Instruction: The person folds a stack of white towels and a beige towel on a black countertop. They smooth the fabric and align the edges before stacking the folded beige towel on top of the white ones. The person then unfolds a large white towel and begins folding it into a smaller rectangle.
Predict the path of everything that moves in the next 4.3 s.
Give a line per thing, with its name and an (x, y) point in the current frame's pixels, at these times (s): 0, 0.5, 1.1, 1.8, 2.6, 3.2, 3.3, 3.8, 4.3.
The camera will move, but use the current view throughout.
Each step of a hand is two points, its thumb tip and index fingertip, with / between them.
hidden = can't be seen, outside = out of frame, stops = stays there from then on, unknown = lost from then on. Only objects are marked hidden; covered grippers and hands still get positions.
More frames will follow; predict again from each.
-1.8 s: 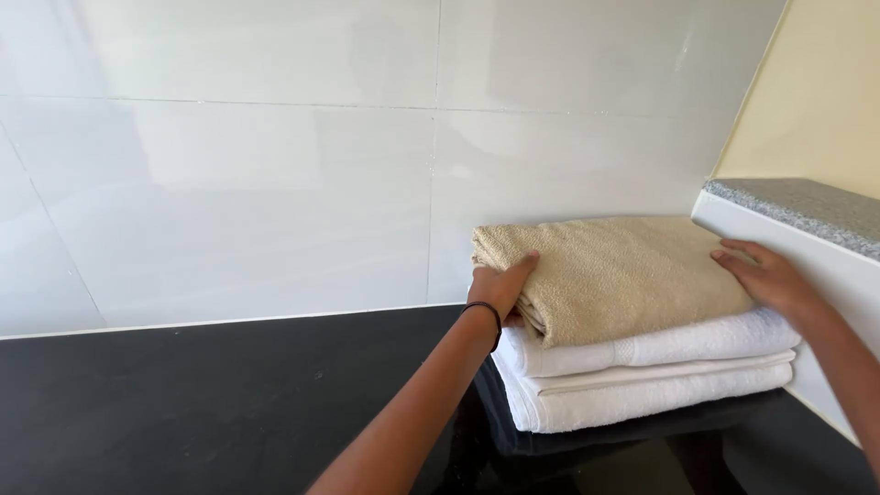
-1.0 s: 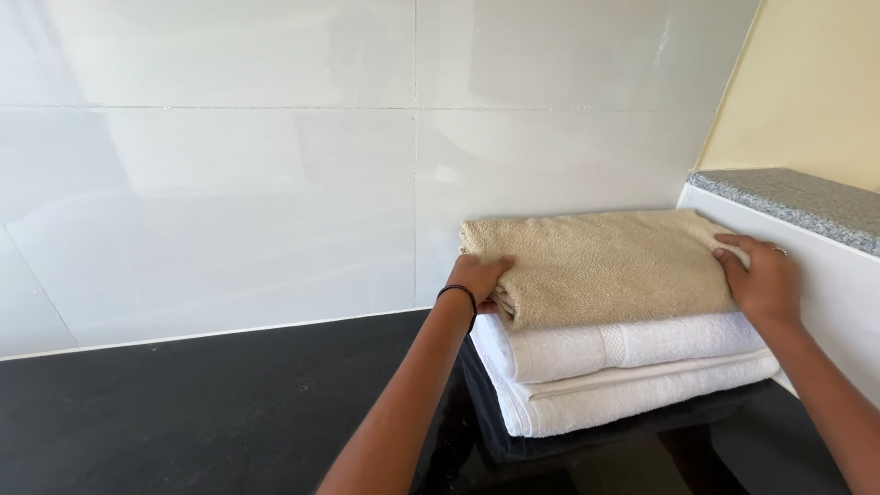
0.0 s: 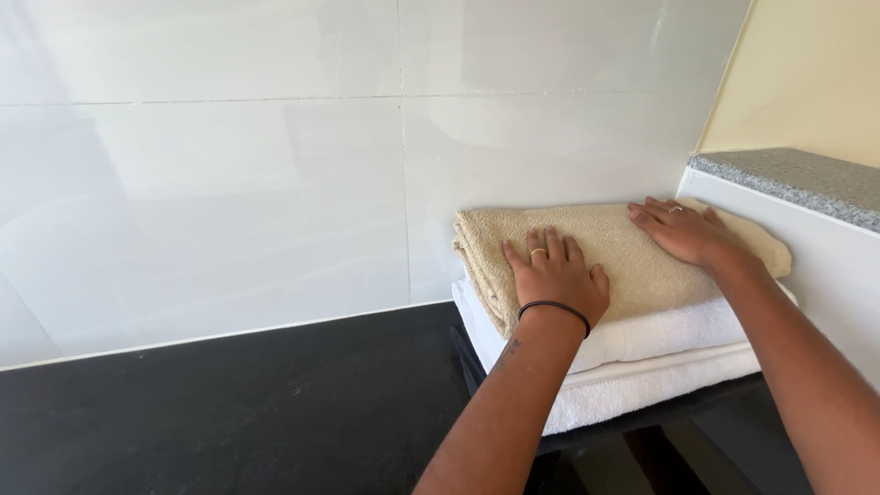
left hand: (594, 270)/(564, 236) (546, 244)/(514, 219) (511, 250)/(467, 225) (584, 281)/(554, 248) (588, 286)/(556, 249) (585, 284)/(554, 246) (580, 293)/(551, 242) (582, 282)/(554, 249) (598, 331)/(578, 280)
right hand: (629, 214)/(634, 204) (634, 218)/(643, 208) (633, 218)/(645, 207) (611, 221)/(612, 211) (576, 222)/(566, 218) (562, 225)/(566, 219) (532, 244)/(535, 229) (657, 247)/(647, 229) (708, 296)/(711, 256)

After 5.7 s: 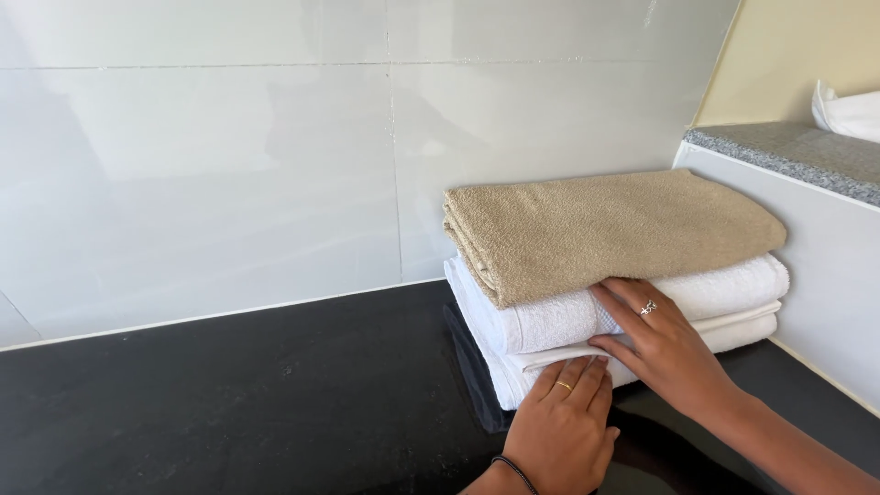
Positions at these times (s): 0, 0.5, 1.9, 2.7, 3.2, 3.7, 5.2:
beige towel: (605, 231) (605, 231) (605, 231) (605, 231) (605, 231) (605, 231) (624, 231)
folded white towel with woven band: (591, 313) (605, 324) (630, 320) (632, 318) (636, 317) (636, 314) (628, 318)
plain folded white towel: (619, 367) (619, 367) (640, 362) (642, 362) (640, 363) (637, 364) (629, 365)
left hand: (615, 439)/(602, 374) (612, 437)/(600, 373) (572, 383)/(592, 347) (573, 407)/(591, 343) (560, 386)/(591, 342) (572, 414)/(592, 336) (563, 285)/(570, 260)
right hand: (598, 340)/(595, 288) (627, 337)/(616, 307) (754, 322)/(766, 272) (712, 362)/(758, 279) (708, 351)/(743, 282) (708, 357)/(699, 300) (696, 359)/(706, 298)

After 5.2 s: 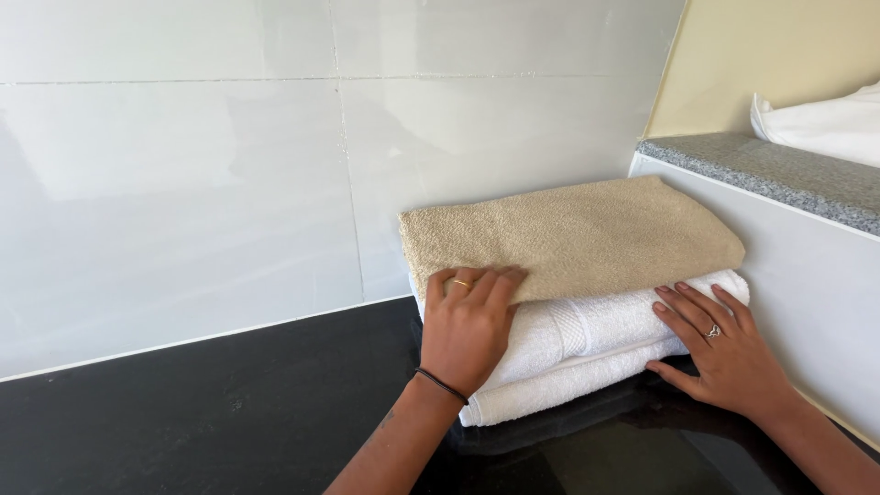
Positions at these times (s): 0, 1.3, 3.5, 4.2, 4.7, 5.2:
large white towel: hidden hidden outside outside (322, 480) (403, 464)
left hand: (514, 296)/(521, 271) (540, 321)/(541, 268) outside outside outside outside
right hand: (650, 364)/(657, 303) (718, 277)/(699, 236) (612, 322)/(619, 292) outside/(458, 482) outside/(469, 475) outside

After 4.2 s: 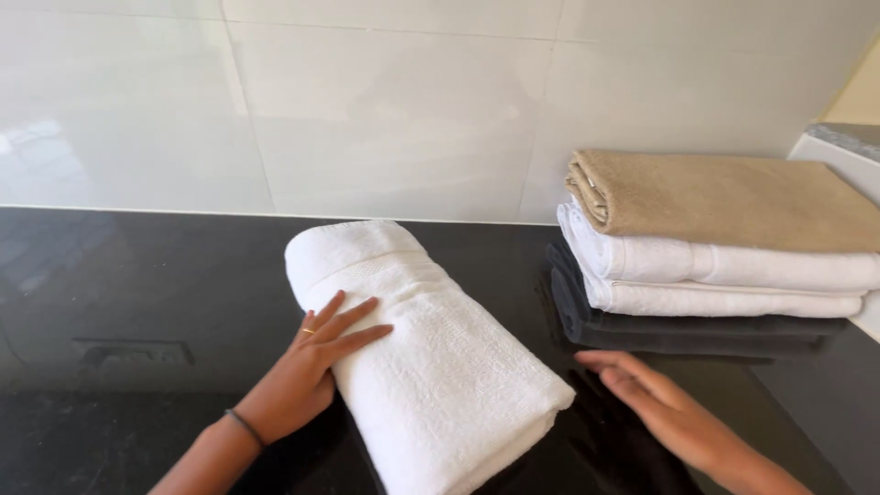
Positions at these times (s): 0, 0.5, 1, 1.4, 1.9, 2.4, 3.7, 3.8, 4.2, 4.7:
large white towel: (419, 351) (461, 347) (514, 367) (471, 352) (397, 382) (400, 376) (375, 358) (372, 361) (373, 358) (403, 364)
left hand: (320, 373)/(398, 325) (402, 383)/(397, 325) (455, 449)/(446, 364) (346, 338)/(393, 360) (278, 315)/(240, 325) (264, 313)/(234, 296) (145, 333)/(155, 309) (27, 362)/(1, 350) (294, 316)/(230, 330) (200, 288)/(200, 275)
right hand: (612, 372)/(578, 358) (578, 385)/(585, 363) (633, 466)/(637, 438) (492, 445)/(484, 370) (409, 412)/(393, 358) (453, 378)/(447, 347) (552, 344)/(563, 310) (547, 344)/(561, 311) (556, 337)/(590, 292) (633, 344)/(635, 302)

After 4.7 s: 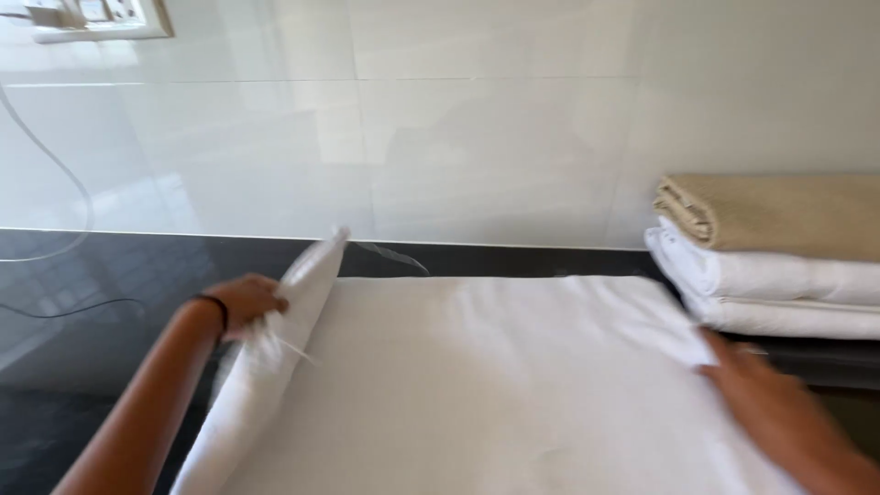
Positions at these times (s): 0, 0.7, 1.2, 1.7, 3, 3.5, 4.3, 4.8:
large white towel: (461, 388) (436, 377) stops
left hand: (283, 307)/(282, 296) (396, 351)/(364, 319) (364, 338)/(347, 312) (314, 330)/(296, 323) (363, 324)/(359, 299) (351, 316)/(340, 294) (513, 415)/(482, 365) (503, 407)/(490, 362)
right hand: (701, 376)/(700, 333) (467, 423)/(475, 376) (411, 323)/(415, 299) (608, 296)/(629, 280) (351, 298)/(352, 284) (408, 298)/(415, 284) (522, 421)/(524, 366) (521, 425)/(528, 368)

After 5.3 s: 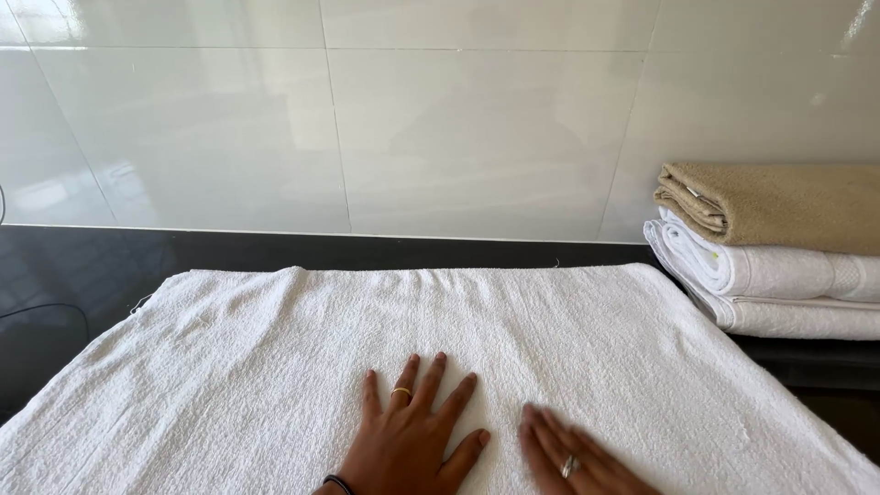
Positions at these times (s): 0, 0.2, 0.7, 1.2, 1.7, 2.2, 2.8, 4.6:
left hand: (488, 434)/(468, 379) (452, 408)/(437, 355) (277, 341)/(263, 316) (329, 310)/(317, 285) (260, 300)/(241, 280) (277, 290)/(292, 273) (255, 290)/(267, 287) unknown
right hand: (534, 486)/(530, 427) (554, 452)/(566, 377) (576, 441)/(588, 376) (579, 444)/(589, 383) (592, 441)/(585, 403) (576, 439)/(571, 390) (573, 442)/(569, 401) (553, 424)/(562, 368)

